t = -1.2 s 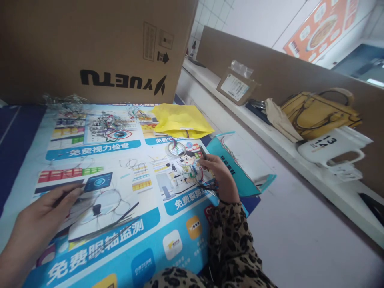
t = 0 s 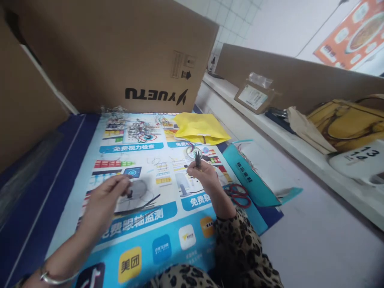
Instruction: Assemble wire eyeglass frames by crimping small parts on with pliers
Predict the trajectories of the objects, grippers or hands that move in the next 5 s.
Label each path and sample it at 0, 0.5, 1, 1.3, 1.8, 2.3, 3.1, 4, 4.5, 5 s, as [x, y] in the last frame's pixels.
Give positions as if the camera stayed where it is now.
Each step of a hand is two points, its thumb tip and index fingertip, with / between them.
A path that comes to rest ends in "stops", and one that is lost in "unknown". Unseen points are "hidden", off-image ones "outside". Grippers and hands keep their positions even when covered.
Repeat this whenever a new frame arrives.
yellow-handled needle-nose pliers: [199, 165] [164, 195] [199, 168] [178, 172] [150, 163] [147, 164] [149, 166] [144, 169] [149, 166] [148, 166]
thin silver wire piece: [131, 182] [149, 198] [136, 184] [141, 178] [139, 168] [136, 168] stops
left hand: [130, 180]/[131, 178] [149, 194]/[149, 203] [134, 183]/[135, 187] [136, 181]/[139, 184] [138, 165]/[137, 170] [134, 165]/[134, 170] [134, 169]/[134, 170] [130, 170]/[132, 170] [131, 167]/[134, 168] [128, 167]/[130, 168]
right hand: [188, 171]/[190, 170] [154, 195]/[153, 195] [192, 169]/[193, 166] [171, 176]/[171, 175] [141, 170]/[145, 171] [138, 169]/[141, 172] [138, 171]/[142, 172] [134, 175]/[137, 178] [138, 171]/[142, 174] [140, 168]/[142, 172]

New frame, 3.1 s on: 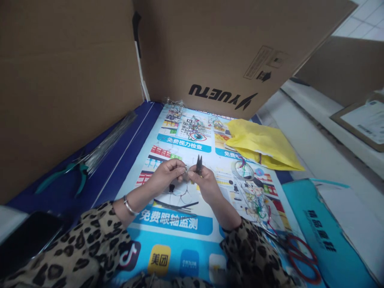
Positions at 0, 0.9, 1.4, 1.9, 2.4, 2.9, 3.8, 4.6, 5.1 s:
yellow-handled needle-nose pliers: [199, 170] [196, 173] [200, 171] [200, 170] [199, 175] [184, 186] [186, 183] stops
thin silver wire piece: [187, 170] [187, 171] [187, 171] [185, 170] [175, 157] [177, 166] [181, 166] [181, 167] [181, 163]
left hand: [186, 169]/[185, 169] [184, 169]/[184, 170] [185, 166]/[185, 167] [181, 164]/[182, 166] [175, 158]/[174, 163] [176, 162]/[176, 162] [178, 165]/[179, 165] [181, 165]/[175, 162] [177, 160]/[180, 159]
right hand: [189, 173]/[190, 173] [186, 176]/[186, 180] [189, 172]/[190, 175] [193, 170]/[190, 174] [199, 169]/[192, 177] [182, 181]/[178, 192] [183, 179]/[179, 189] [184, 181]/[181, 192] [186, 180]/[183, 190]

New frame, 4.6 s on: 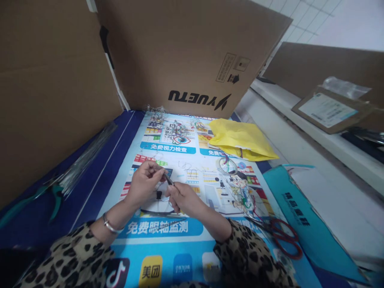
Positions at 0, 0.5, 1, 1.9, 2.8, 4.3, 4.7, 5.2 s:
left hand: [165, 170]/[159, 168] [160, 166]/[164, 164] [157, 166]/[162, 165] [160, 171]/[166, 170] [163, 171]/[165, 170] [166, 171]/[166, 171] [164, 173]/[167, 171] [163, 174]/[166, 177]

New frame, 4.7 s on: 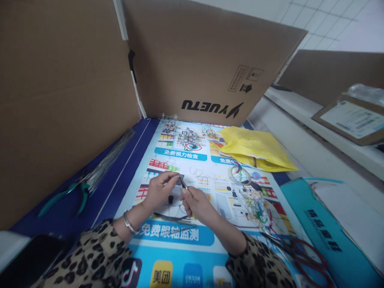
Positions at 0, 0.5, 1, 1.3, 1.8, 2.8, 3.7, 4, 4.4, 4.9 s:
yellow-handled needle-nose pliers: [185, 188] [186, 188] [189, 193] [190, 197] [193, 203] [206, 191] [188, 186] [189, 186] [192, 185] [192, 184]
thin silver wire piece: [180, 176] [178, 179] [179, 185] [178, 189] [182, 185] [176, 183] [176, 179] [176, 179] [178, 177] [179, 176]
left hand: [177, 178]/[179, 176] [176, 179]/[178, 183] [177, 184]/[177, 188] [179, 188]/[177, 192] [181, 180]/[184, 183] [174, 184]/[175, 185] [176, 182]/[176, 185] [176, 181]/[174, 185] [174, 183]/[173, 186] [174, 183]/[176, 181]
right hand: [182, 188]/[181, 200] [183, 191]/[186, 200] [186, 196]/[193, 204] [188, 200]/[195, 208] [189, 202]/[189, 214] [199, 194]/[199, 196] [186, 187]/[186, 187] [187, 188]/[187, 188] [188, 187]/[192, 192] [188, 186]/[192, 191]

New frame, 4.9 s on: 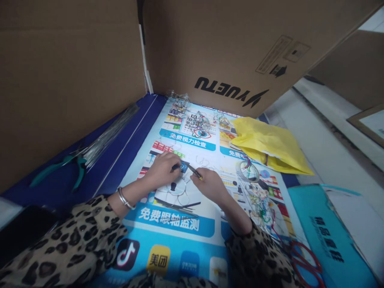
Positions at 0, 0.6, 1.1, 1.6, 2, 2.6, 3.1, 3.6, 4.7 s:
yellow-handled needle-nose pliers: [197, 174] [196, 174] [197, 173] [196, 185] [201, 185] [198, 183] [204, 181] [197, 186] [196, 183]
thin silver wire piece: [184, 163] [184, 163] [186, 165] [187, 173] [188, 174] [188, 176] [189, 174] [187, 177] [187, 177]
left hand: [179, 170]/[180, 168] [181, 164]/[184, 165] [187, 173]/[189, 175] [187, 172]/[187, 173] [188, 173]/[188, 174] [189, 175]/[188, 177] stops
right hand: [193, 175]/[196, 181] [193, 175]/[195, 180] [193, 175]/[195, 179] [200, 188]/[199, 188] [207, 188]/[204, 188] [203, 184]/[202, 185] [209, 185]/[207, 184] [204, 186]/[202, 189] [203, 186]/[201, 186]

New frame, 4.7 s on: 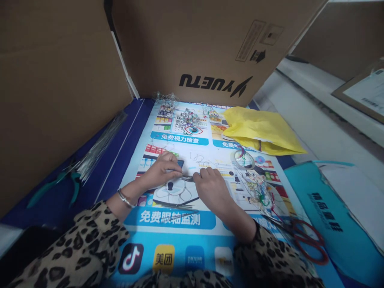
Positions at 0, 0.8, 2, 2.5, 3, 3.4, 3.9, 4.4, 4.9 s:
yellow-handled needle-nose pliers: [192, 179] [191, 177] [191, 178] [202, 173] [193, 179] stops
right hand: [200, 181]/[197, 181] [199, 180]/[197, 180] [199, 180]/[197, 181] [207, 175]/[206, 177] [201, 179]/[200, 180] stops

